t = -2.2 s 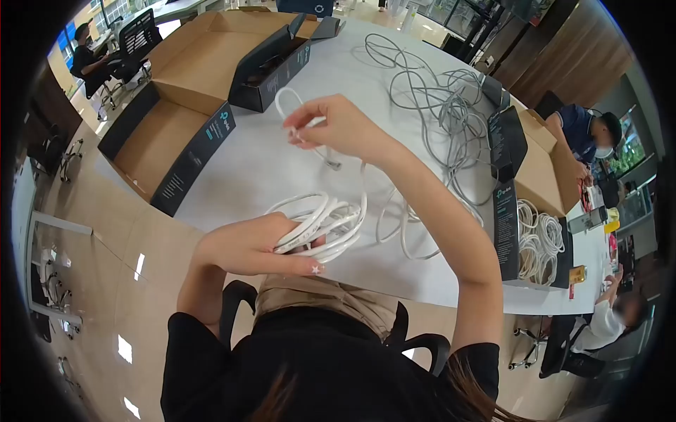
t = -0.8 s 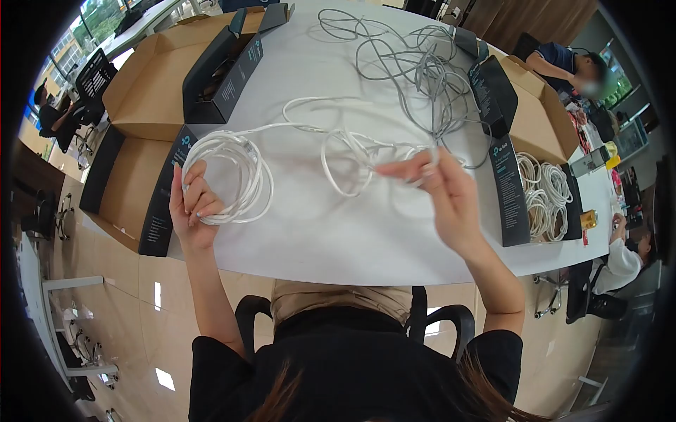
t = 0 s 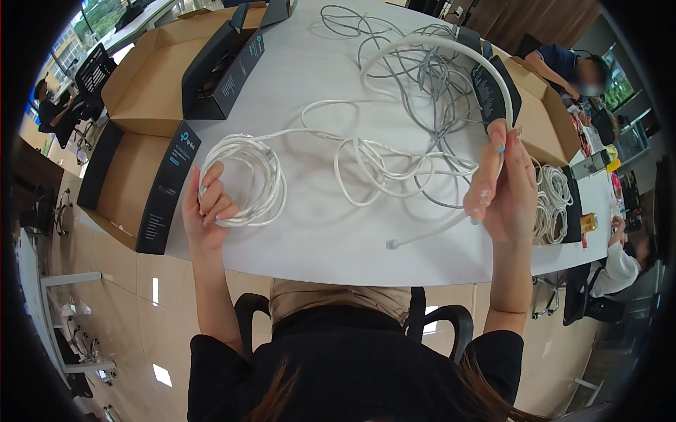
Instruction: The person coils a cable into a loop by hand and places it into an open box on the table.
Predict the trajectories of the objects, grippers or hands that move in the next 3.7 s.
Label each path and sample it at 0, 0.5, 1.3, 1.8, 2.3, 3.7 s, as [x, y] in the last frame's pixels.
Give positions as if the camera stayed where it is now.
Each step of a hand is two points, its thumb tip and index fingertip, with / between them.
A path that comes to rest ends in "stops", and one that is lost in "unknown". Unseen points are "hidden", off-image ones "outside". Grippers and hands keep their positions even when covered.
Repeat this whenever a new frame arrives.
white cable: [269, 174] [268, 173] [273, 169] [270, 175] [266, 174] [295, 83]
right hand: [523, 132]/[496, 140] [473, 59]/[461, 55] [413, 81]/[409, 76] [429, 82]/[420, 70] [322, 142]/[319, 139] [571, 95]/[560, 110]

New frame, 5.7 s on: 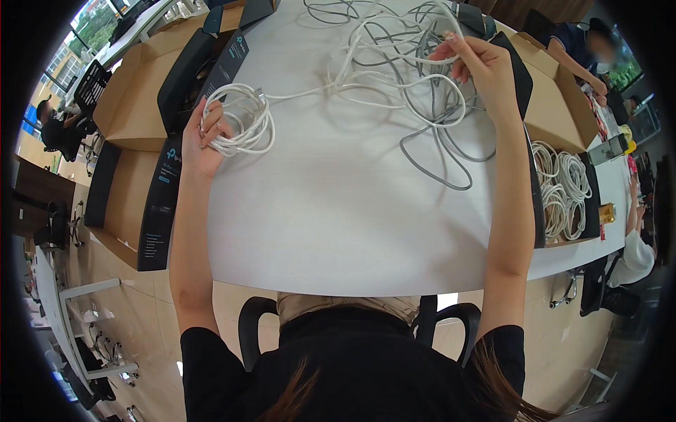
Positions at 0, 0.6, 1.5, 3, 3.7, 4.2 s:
white cable: [262, 111] [287, 129] [288, 150] [272, 140] [237, 95] [130, 116]
right hand: [451, 38]/[440, 49] [480, 30]/[464, 15] [403, 114]/[396, 97] [489, 100]/[493, 93] [494, 85]/[491, 73] [533, 47]/[533, 40]

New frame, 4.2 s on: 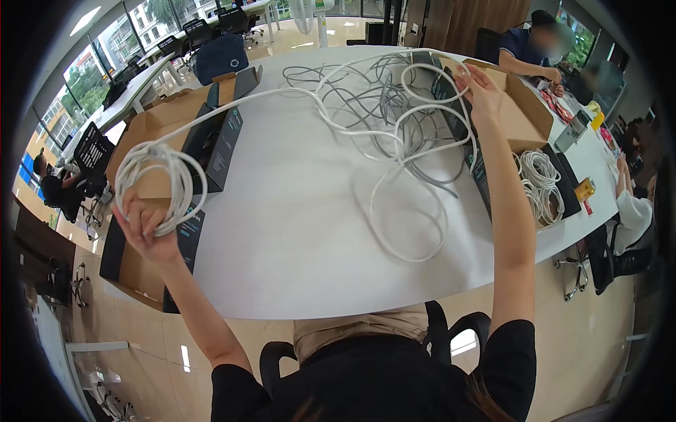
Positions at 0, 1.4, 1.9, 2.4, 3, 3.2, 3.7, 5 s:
white cable: [177, 169] [288, 208] [315, 176] [332, 202] [325, 192] [335, 209] [342, 215] [338, 263]
left hand: [114, 204]/[125, 213] [261, 244]/[269, 226] [323, 199]/[324, 200] [328, 237]/[333, 232] [300, 255]/[306, 259] [318, 277]/[329, 277] [304, 196]/[331, 246] [320, 232]/[356, 268]
right hand: [465, 73]/[465, 66] [348, 154]/[327, 114] [363, 115]/[344, 102] [349, 211]/[328, 162] [347, 208]/[336, 195] [343, 204]/[341, 201] [350, 220]/[359, 202] [347, 280]/[352, 252]

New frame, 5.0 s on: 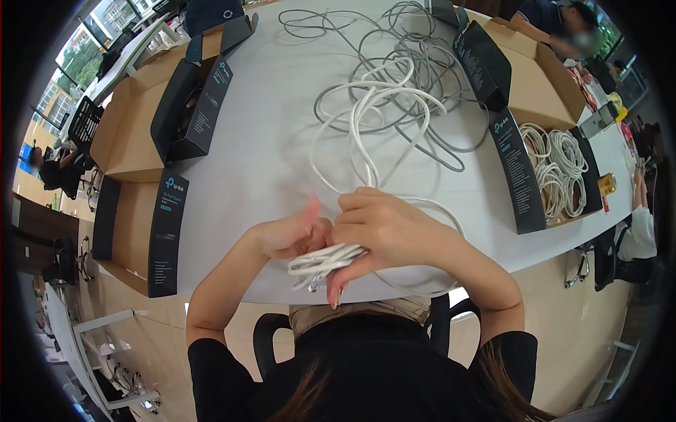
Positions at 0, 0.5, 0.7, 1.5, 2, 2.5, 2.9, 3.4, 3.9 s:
white cable: [333, 256] [320, 251] [320, 256] [157, 272] [186, 305] [233, 297] [300, 321] [328, 343] [250, 326]
left hand: [310, 220]/[356, 258] [337, 279]/[334, 279] [308, 297]/[314, 293] [124, 329]/[136, 330] [162, 348]/[178, 350] [213, 340]/[234, 337] [286, 373]/[300, 364] [337, 378]/[333, 370] [234, 316]/[252, 321]
right hand: [343, 279]/[351, 245] [335, 292]/[309, 236] [335, 214]/[346, 159] [386, 69]/[367, 52] [377, 71]/[353, 65] [284, 119]/[300, 140] [258, 110]/[283, 137] [226, 90]/[246, 84] [472, 70]/outside

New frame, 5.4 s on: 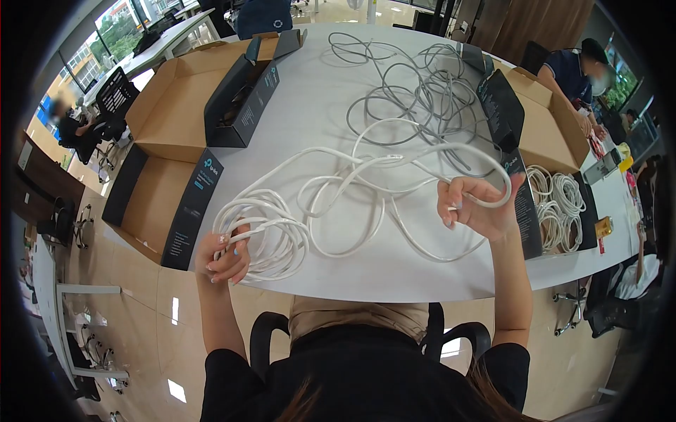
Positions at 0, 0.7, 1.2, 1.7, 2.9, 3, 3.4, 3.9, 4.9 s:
white cable: [272, 222] [292, 220] [294, 215] [266, 196] [98, 293] [96, 301] [125, 338] [159, 256] [369, 157]
left hand: [221, 236]/[238, 246] [244, 232]/[261, 242] [237, 216]/[253, 228] [192, 187]/[213, 184] [83, 308]/[83, 301] [88, 317]/[87, 312] [114, 346]/[114, 339] [145, 275]/[158, 275] [308, 206]/[334, 207]
right hand: [528, 175]/[456, 207] [464, 185]/[488, 144] [437, 252]/[424, 249] [390, 261]/[365, 247] [469, 57]/[474, 58] [476, 60]/[480, 60] [458, 69]/[462, 69] [410, 95]/[411, 76] [402, 120]/[381, 117]

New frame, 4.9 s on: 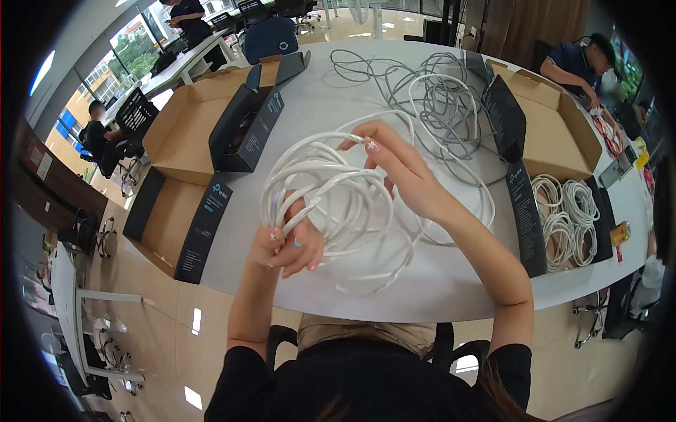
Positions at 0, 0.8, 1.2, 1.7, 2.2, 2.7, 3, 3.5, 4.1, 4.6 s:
white cable: [333, 190] [344, 221] [350, 210] [351, 197] [342, 196] [351, 233] [332, 257] [317, 221] [308, 182] [334, 187]
left hand: [272, 237]/[298, 237] [354, 319]/[386, 286] [298, 212]/[360, 230] [278, 202]/[302, 240] [282, 222]/[307, 251] [332, 258]/[339, 258] [268, 276]/[290, 281] [259, 227]/[293, 248] [237, 226]/[279, 225] [317, 274]/[335, 211]
right hand: [370, 148]/[353, 146] [358, 177]/[358, 199] [357, 175]/[354, 186] [365, 153]/[352, 156] [351, 177]/[351, 182] [343, 233]/[350, 211] [386, 154]/[359, 139] [375, 150]/[374, 144] [343, 190]/[335, 143] [351, 174]/[347, 163]

